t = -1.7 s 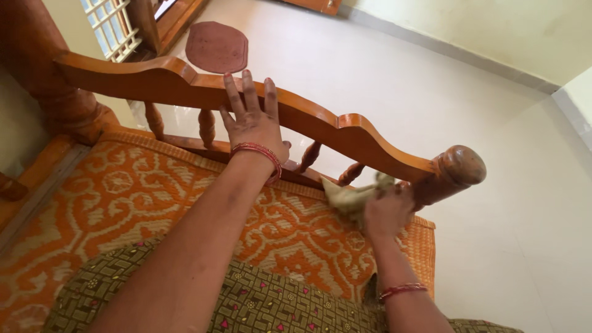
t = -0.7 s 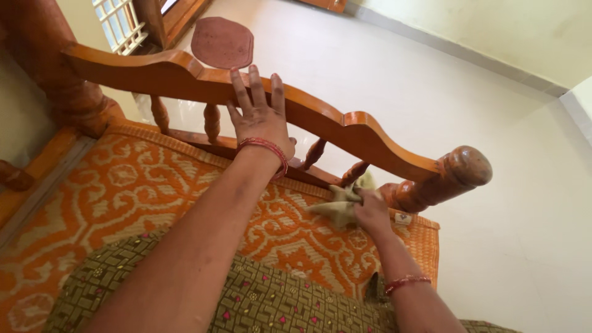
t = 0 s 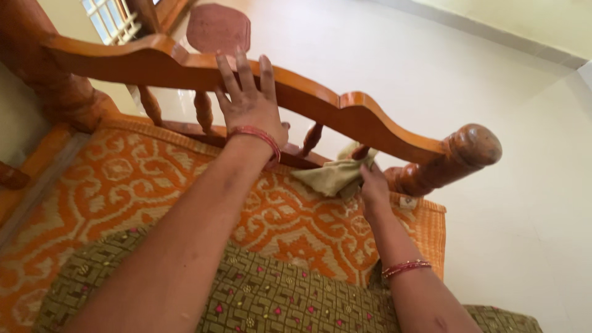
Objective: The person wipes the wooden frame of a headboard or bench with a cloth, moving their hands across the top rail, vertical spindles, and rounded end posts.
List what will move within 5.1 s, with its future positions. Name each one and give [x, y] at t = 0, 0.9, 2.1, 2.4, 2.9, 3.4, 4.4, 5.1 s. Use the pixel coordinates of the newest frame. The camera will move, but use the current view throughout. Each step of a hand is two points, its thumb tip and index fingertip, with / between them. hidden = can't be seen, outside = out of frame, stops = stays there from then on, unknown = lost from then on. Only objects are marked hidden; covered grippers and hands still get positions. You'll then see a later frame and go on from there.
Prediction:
olive-green cloth: [335, 175] [331, 171] [332, 170] [325, 170] [328, 161] [331, 170] [345, 159] [348, 152]
left hand: [285, 125]/[260, 52] [281, 125]/[256, 53] [276, 127]/[260, 52] [261, 129]/[258, 54] [265, 133]/[259, 52] [253, 134]/[256, 51] [254, 118]/[260, 56] [259, 132]/[263, 56]
right hand: [365, 163]/[363, 154] [340, 174]/[362, 160] [340, 199]/[352, 170] [345, 193]/[348, 158] [348, 163]/[352, 159] [358, 183]/[333, 160] [356, 184]/[336, 162] [348, 178]/[337, 156]

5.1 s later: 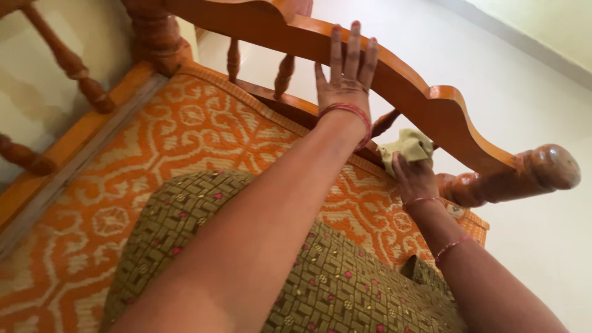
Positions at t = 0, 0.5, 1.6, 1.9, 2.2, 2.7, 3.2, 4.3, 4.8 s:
olive-green cloth: [407, 149] [406, 149] [387, 153] [371, 143] [364, 142] [371, 132] [364, 135] [366, 134] [360, 146]
left hand: [342, 108]/[370, 30] [353, 121]/[377, 39] [363, 135]/[378, 44] [367, 130]/[374, 37] [367, 127]/[381, 35] [366, 126]/[381, 37] [365, 123]/[377, 36] stops
right hand: [402, 175]/[395, 151] [411, 175]/[408, 148] [385, 159]/[385, 143] [399, 132]/[394, 121] [384, 138]/[386, 126] [395, 128]/[402, 114] [378, 130]/[390, 116] [355, 138]/[384, 118] [345, 149]/[382, 133]

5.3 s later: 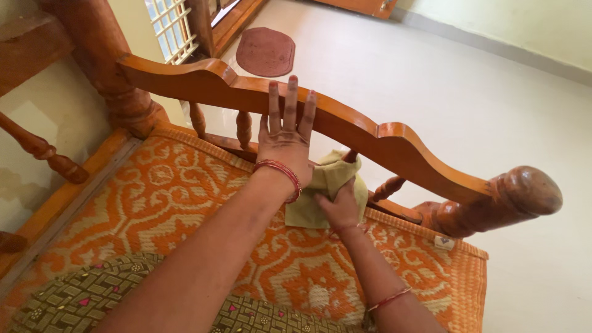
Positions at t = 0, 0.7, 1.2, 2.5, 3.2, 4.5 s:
olive-green cloth: [326, 183] [331, 178] [331, 185] [333, 193] [342, 191] [333, 184]
left hand: [308, 161]/[307, 89] [311, 164]/[308, 89] [306, 159]/[307, 90] [294, 159]/[300, 82] [301, 152]/[306, 82] [307, 148]/[308, 78]
right hand: [317, 193]/[347, 165] [316, 185]/[354, 164] [311, 209]/[338, 184] [348, 169]/[336, 141] [331, 162]/[332, 140] [343, 179]/[331, 155]

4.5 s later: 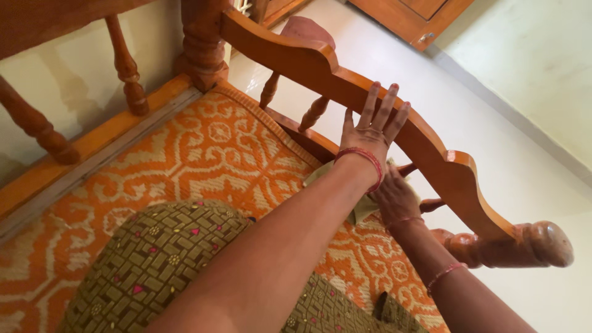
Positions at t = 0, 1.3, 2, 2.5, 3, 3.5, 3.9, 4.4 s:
olive-green cloth: [369, 198] [385, 191] [383, 195] [369, 201] [374, 197] [377, 193] [378, 225] [462, 200]
left hand: [379, 160]/[407, 99] [379, 160]/[404, 99] [377, 161]/[403, 103] [376, 169]/[400, 105] [365, 165]/[400, 105] [379, 167]/[401, 102] [367, 165]/[395, 101] [367, 165]/[399, 103]
right hand: [380, 197]/[375, 172] [374, 198]/[369, 170] [363, 190]/[363, 173] [373, 207]/[366, 178] [365, 178]/[370, 154] [364, 194]/[365, 177] [413, 233]/[406, 220] [501, 208]/[505, 218]

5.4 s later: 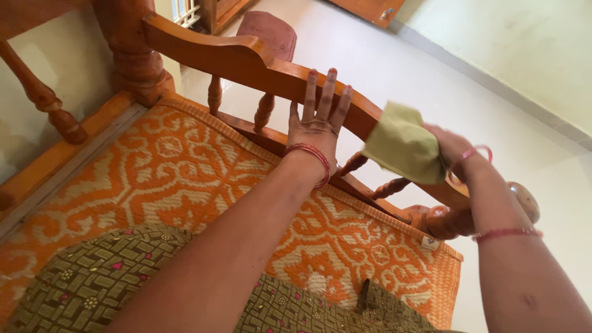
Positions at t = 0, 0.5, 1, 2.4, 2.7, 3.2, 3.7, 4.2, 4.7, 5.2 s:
olive-green cloth: [405, 145] [439, 172] [423, 176] [371, 108] [389, 146] [384, 149] [383, 142] [400, 151] [391, 163] [418, 178]
left hand: [328, 149]/[344, 85] [326, 155]/[347, 87] [329, 161]/[340, 87] [330, 158]/[345, 89] [327, 160]/[344, 88] [333, 166]/[341, 88] [334, 164]/[343, 89] [338, 167]/[343, 88] [329, 163]/[346, 88] [338, 168]/[343, 90]
right hand: [424, 123]/[413, 136] [450, 183]/[454, 187] [439, 185]/[444, 181] [354, 131]/[356, 116] [398, 139]/[403, 132] [387, 125]/[391, 145] [392, 124]/[398, 140] [390, 148]/[399, 135] [409, 128]/[400, 143] [438, 161]/[433, 175]

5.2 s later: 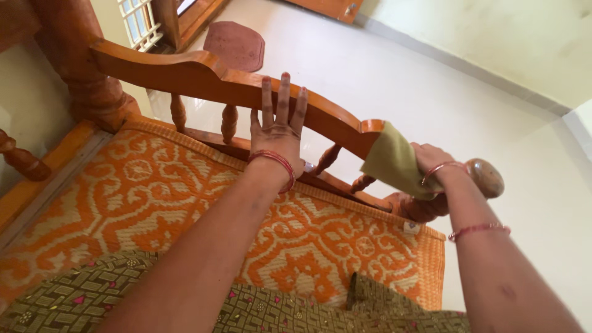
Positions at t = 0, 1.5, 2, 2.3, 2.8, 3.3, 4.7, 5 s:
olive-green cloth: [395, 162] [316, 125] [312, 151] [294, 172] [285, 178] [288, 181] [277, 183] [291, 170]
left hand: [308, 164]/[300, 86] [249, 117]/[250, 62] [264, 125]/[270, 103] [267, 153]/[266, 131] [264, 169]/[270, 147] [261, 167]/[266, 150] [260, 163]/[260, 147] [263, 153]/[260, 139]
right hand: [410, 142]/[409, 156] [325, 116]/[329, 86] [335, 166]/[328, 139] [289, 173]/[297, 147] [293, 153]/[292, 146] [298, 188]/[294, 161] [286, 186]/[275, 170] [308, 167]/[314, 148]

